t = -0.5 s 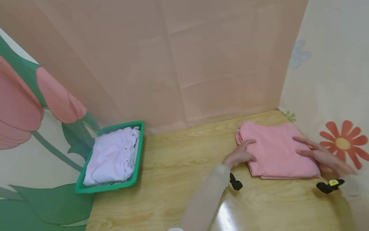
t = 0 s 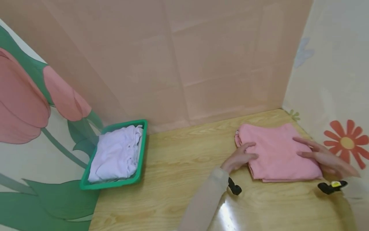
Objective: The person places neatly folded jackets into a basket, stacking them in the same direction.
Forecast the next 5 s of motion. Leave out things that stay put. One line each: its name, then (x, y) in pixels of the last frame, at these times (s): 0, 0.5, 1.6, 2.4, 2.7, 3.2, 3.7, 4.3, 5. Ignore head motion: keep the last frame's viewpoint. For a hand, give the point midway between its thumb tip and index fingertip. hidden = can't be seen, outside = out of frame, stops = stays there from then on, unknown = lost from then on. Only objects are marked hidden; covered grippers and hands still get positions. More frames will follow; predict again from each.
folded pink jacket: (277, 153) (271, 151) (240, 143) (220, 142) (212, 145) (199, 144) (191, 144) (184, 145) (179, 145)
left hand: (265, 150) (255, 148) (226, 141) (206, 142) (198, 145) (185, 145) (177, 144) (170, 144) (166, 144)
right hand: (302, 144) (297, 140) (266, 134) (246, 132) (238, 134) (225, 133) (218, 133) (212, 136) (208, 136)

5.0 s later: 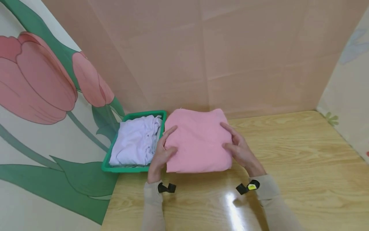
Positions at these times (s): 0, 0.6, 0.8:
folded pink jacket: (198, 141) (178, 135) (167, 131)
left hand: (184, 138) (163, 132) (154, 129)
right hand: (228, 134) (207, 125) (197, 121)

